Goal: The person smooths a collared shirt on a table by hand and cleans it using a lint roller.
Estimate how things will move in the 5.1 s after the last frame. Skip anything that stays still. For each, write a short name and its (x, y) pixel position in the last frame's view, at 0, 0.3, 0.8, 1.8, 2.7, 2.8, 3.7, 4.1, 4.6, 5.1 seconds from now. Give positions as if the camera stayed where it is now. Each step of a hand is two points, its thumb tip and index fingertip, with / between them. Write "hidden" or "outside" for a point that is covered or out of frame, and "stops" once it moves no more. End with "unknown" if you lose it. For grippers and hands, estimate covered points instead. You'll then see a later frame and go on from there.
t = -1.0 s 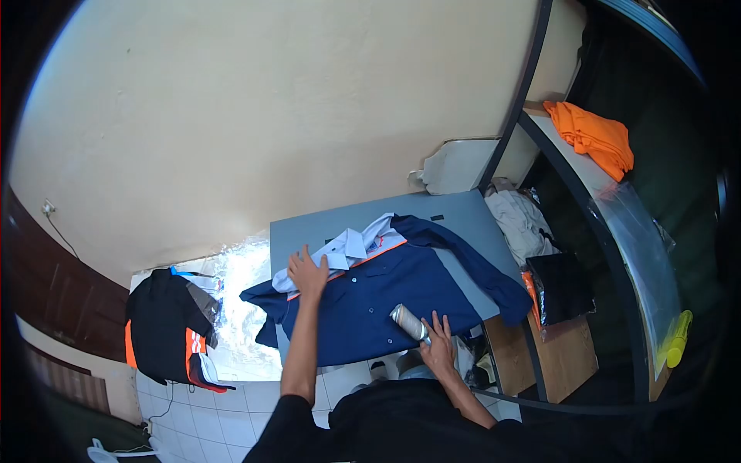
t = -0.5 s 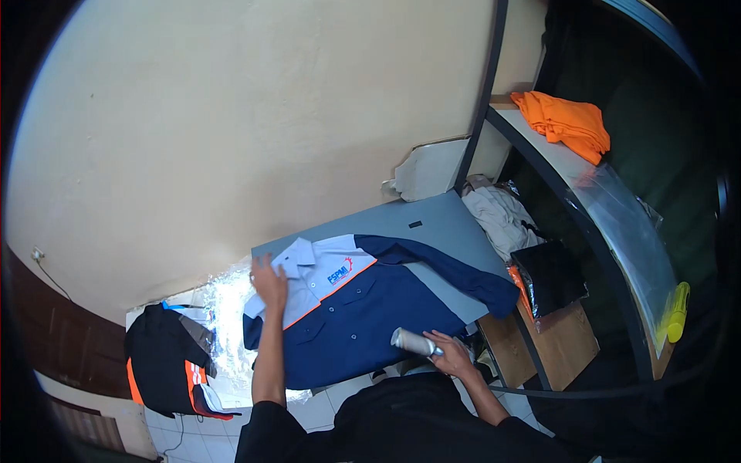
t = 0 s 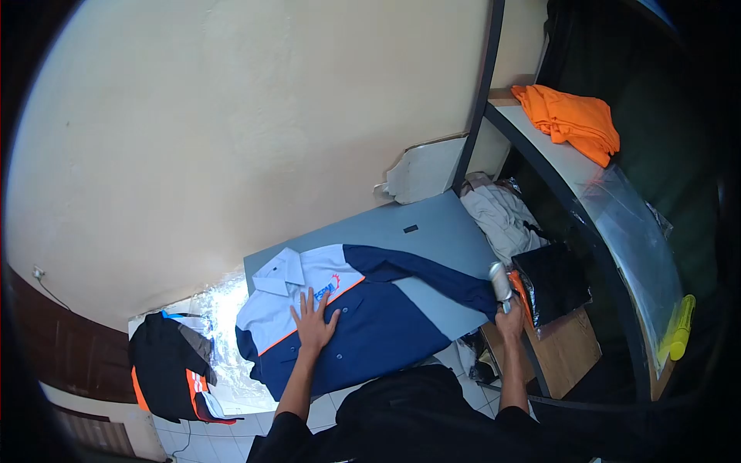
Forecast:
navy and light blue collared shirt: (350, 306) (341, 312) (334, 323) (345, 317) (338, 316) (334, 321) (339, 315) stops
lint roller: (500, 284) (479, 278) (442, 225) (408, 280) (440, 224) (442, 221) (396, 244) (341, 283) (367, 265) (385, 251)
left hand: (338, 312)/(327, 292) (328, 324)/(317, 303) (315, 325)/(301, 317) (364, 239)/(361, 237) (394, 263)/(388, 240) (365, 261)/(357, 243) (318, 281)/(311, 266) (311, 284)/(298, 267) stops
right hand: (501, 307)/(507, 295) (493, 297)/(492, 277) (465, 238)/(457, 221) (431, 288)/(425, 277) (451, 238)/(453, 224) (452, 236)/(456, 225) (400, 261)/(407, 264) (353, 299)/(361, 297) (375, 283)/(383, 284) (389, 267)/(399, 270)

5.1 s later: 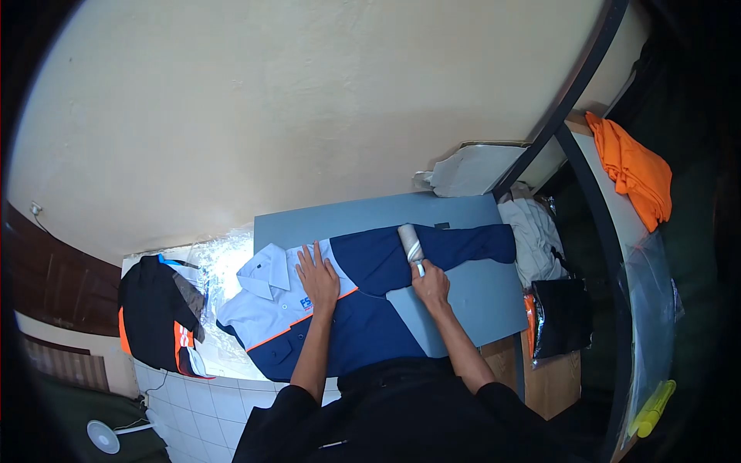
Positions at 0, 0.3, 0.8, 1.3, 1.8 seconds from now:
navy and light blue collared shirt: (348, 304) (348, 304) (348, 304) (335, 323) hidden
lint roller: (411, 245) (370, 284) (422, 252) (377, 282) (461, 238)
left hand: (325, 260)/(315, 241) (325, 260)/(315, 242) (326, 260)/(315, 241) (305, 288)/(293, 273) unknown
right hand: (412, 264)/(420, 269) (384, 298)/(393, 297) (422, 273)/(429, 278) (390, 300)/(399, 299) (461, 258)/(466, 261)

